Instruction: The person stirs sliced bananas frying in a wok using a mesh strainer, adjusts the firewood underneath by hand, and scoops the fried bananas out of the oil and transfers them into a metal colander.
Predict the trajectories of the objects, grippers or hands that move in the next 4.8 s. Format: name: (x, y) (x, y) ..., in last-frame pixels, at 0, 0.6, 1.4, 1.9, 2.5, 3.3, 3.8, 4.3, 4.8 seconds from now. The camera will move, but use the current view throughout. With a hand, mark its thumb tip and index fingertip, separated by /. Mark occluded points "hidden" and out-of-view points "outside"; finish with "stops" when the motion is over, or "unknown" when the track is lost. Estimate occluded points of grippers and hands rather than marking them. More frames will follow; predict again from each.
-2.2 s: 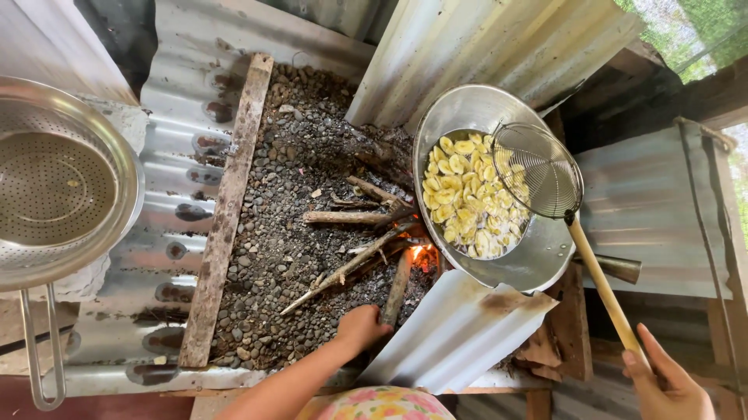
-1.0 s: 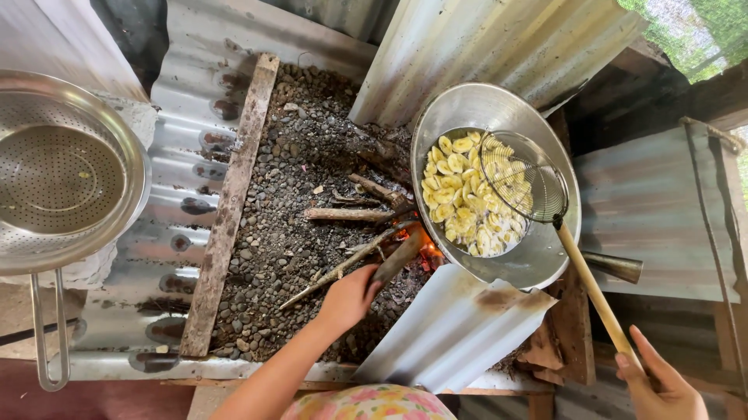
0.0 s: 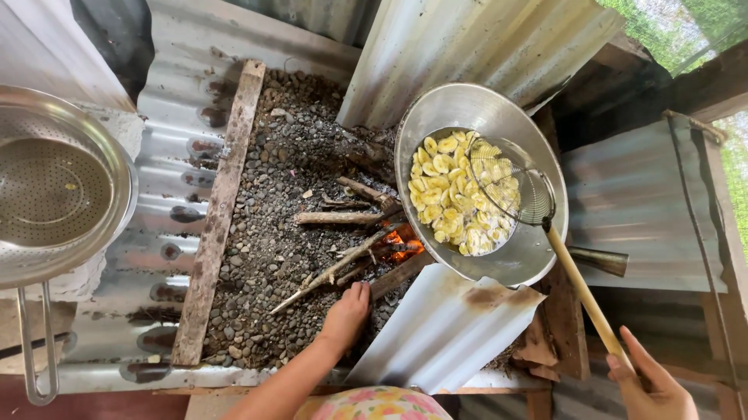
wire mesh strainer with wooden handle: (547, 225) (542, 229) (556, 243) (554, 258) (540, 229) (533, 256) (513, 264) (520, 257) (511, 260)
flat split piece of firewood: (397, 275) (387, 257) (375, 287) stops
banana slices: (462, 192) (462, 192) (462, 192) (462, 192) (457, 196) (460, 206) stops
left hand: (361, 306)/(364, 283) (382, 290)/(368, 267) (341, 192)/(340, 169) (349, 176)/(348, 154) (310, 255)/(306, 240) (319, 287)/(310, 266) (327, 299)/(322, 283) (344, 299)/(330, 269) (342, 286)/(333, 257)
right hand: (613, 362)/(628, 334) (607, 363)/(619, 340) (619, 391)/(631, 363) (610, 401)/(627, 378) (590, 359)/(598, 334) (598, 402)/(602, 369) (598, 405)/(604, 373) (594, 389)/(598, 360) (596, 391)/(600, 360)

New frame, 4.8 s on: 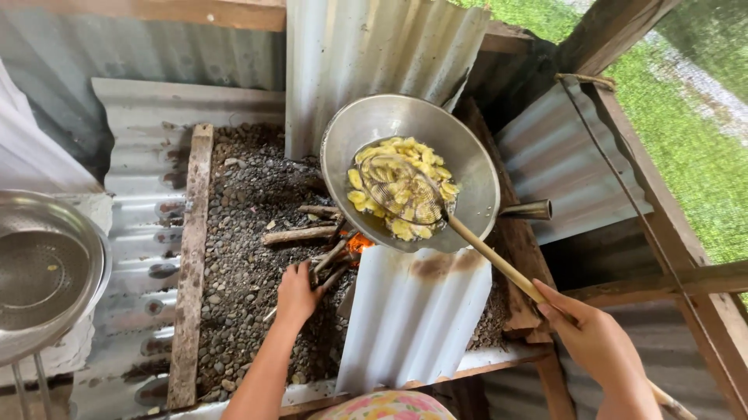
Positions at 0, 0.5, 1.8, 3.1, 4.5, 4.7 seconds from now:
wire mesh strainer with wooden handle: (448, 216) (476, 181) (479, 204) (513, 172) (488, 219) (494, 226)
left hand: (321, 287)/(306, 263) (295, 283)/(287, 271) (520, 315)/(509, 288) (549, 302)/(537, 283) (584, 305)/(574, 278) (597, 309)/(590, 284)
right hand: (543, 307)/(544, 281) (539, 270)/(540, 250) (556, 294)/(548, 267) (571, 261)/(569, 238) (586, 305)/(570, 272) (608, 318)/(592, 283)

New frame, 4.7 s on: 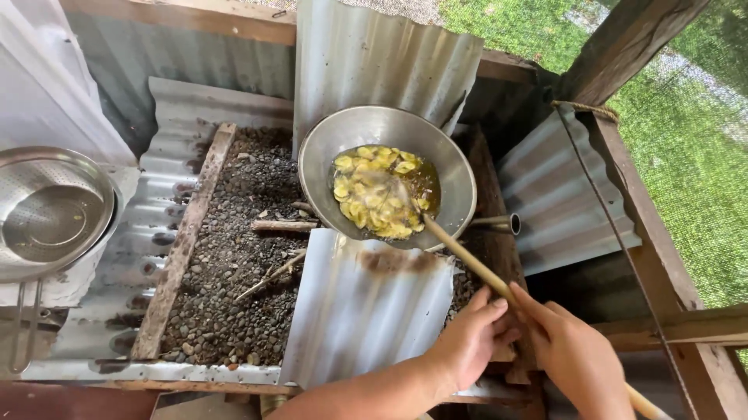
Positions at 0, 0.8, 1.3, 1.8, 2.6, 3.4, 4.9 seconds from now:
wire mesh strainer with wooden handle: (425, 218) (455, 180) (427, 190) (442, 198) (446, 179) (432, 199) (433, 195)
left hand: (503, 303)/(513, 285) (482, 282)/(469, 263) (483, 286)/(475, 262) (496, 307)/(491, 284) (493, 300)/(482, 281) (501, 300)/(507, 278) (495, 304)/(493, 278)
right hand: (527, 322)/(515, 284) (501, 264)/(499, 242) (483, 264)/(481, 241) (513, 299)/(508, 268) (501, 269)/(499, 244) (507, 304)/(498, 266) (501, 292)/(494, 258)

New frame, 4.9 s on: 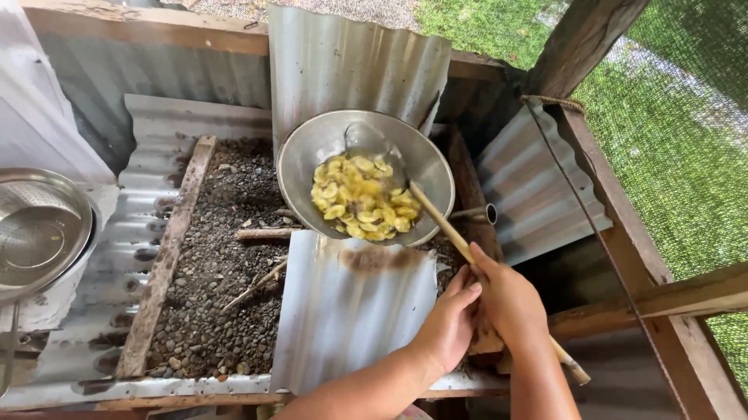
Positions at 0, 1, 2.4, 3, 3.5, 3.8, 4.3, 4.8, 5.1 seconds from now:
wire mesh strainer with wooden handle: (413, 187) (393, 195) (396, 177) (395, 193) (383, 184) (386, 193) (409, 193) (417, 176) (395, 184)
banana slices: (365, 196) (346, 191) (349, 190) (339, 187) (344, 185) (344, 182) (342, 184) (338, 191) (348, 187)
left hand: (476, 286)/(475, 263) (449, 291)/(461, 266) (425, 292)/(424, 272) (447, 292)/(454, 273) (435, 280)/(448, 267) (442, 286)/(460, 270) (449, 296)/(458, 273) (439, 282)/(442, 265) (436, 276)/(445, 260)
right hand: (483, 276)/(474, 244) (466, 297)/(462, 263) (439, 249)/(442, 229) (448, 287)/(455, 252) (444, 283)/(446, 255) (454, 292)/(448, 259) (473, 295)/(473, 262) (458, 257)/(462, 236) (449, 274)/(451, 248)

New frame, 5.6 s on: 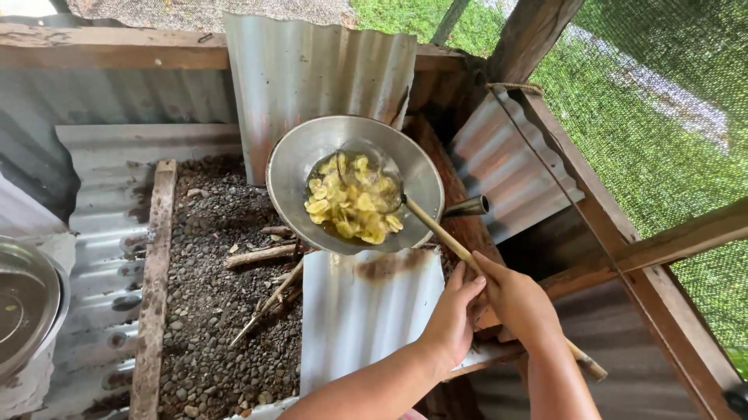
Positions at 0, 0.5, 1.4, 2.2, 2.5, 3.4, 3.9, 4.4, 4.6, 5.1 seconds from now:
wire mesh strainer with wooden handle: (406, 199) (401, 187) (407, 201) (405, 204) (408, 221) (421, 188) (403, 207) (436, 176) (418, 193) (391, 192)
left hand: (481, 280)/(477, 258) (469, 274)/(462, 253) (476, 277)/(468, 258) (478, 282)/(478, 260) (486, 288)/(486, 268) (472, 281)/(463, 264) (478, 287)/(479, 265) (480, 288)/(469, 272) (475, 282)/(469, 264) (466, 271)/(462, 250)
right hand: (485, 278)/(478, 254) (468, 257)/(461, 236) (483, 275)/(477, 249) (491, 288)/(479, 257) (509, 299)/(495, 269) (474, 261)/(471, 240) (481, 292)/(470, 261) (500, 264)/(495, 238) (478, 276)/(472, 245) (469, 268)/(456, 240)

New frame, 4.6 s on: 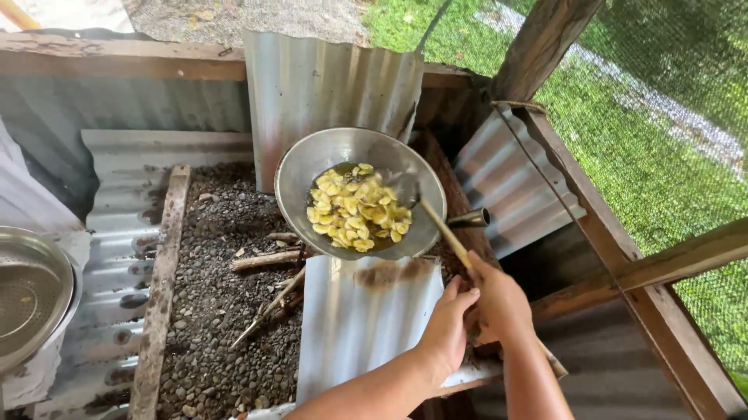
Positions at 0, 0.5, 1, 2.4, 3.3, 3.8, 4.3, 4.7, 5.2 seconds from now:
wire mesh strainer with wooden handle: (422, 201) (396, 199) (411, 211) (399, 186) (392, 225) (398, 213) (415, 189) (410, 192) (421, 174)
metal colander with handle: (28, 299) (28, 299) (28, 299) (28, 299) outside outside outside (87, 199) (148, 187)
left hand: (475, 289)/(470, 273) (466, 278)/(464, 258) (482, 290)/(481, 275) (460, 277)/(459, 258) (36, 381)/(34, 397) (37, 381)/(32, 388) (67, 387)/(51, 384) (112, 371)/(97, 354) (139, 363)/(130, 345)
right hand: (478, 285)/(474, 254) (470, 276)/(458, 247) (489, 289)/(481, 265) (455, 253)/(450, 231) (479, 297)/(474, 273) (467, 304)/(463, 276) (484, 274)/(484, 252) (471, 263)/(469, 244) (484, 253)/(480, 231)

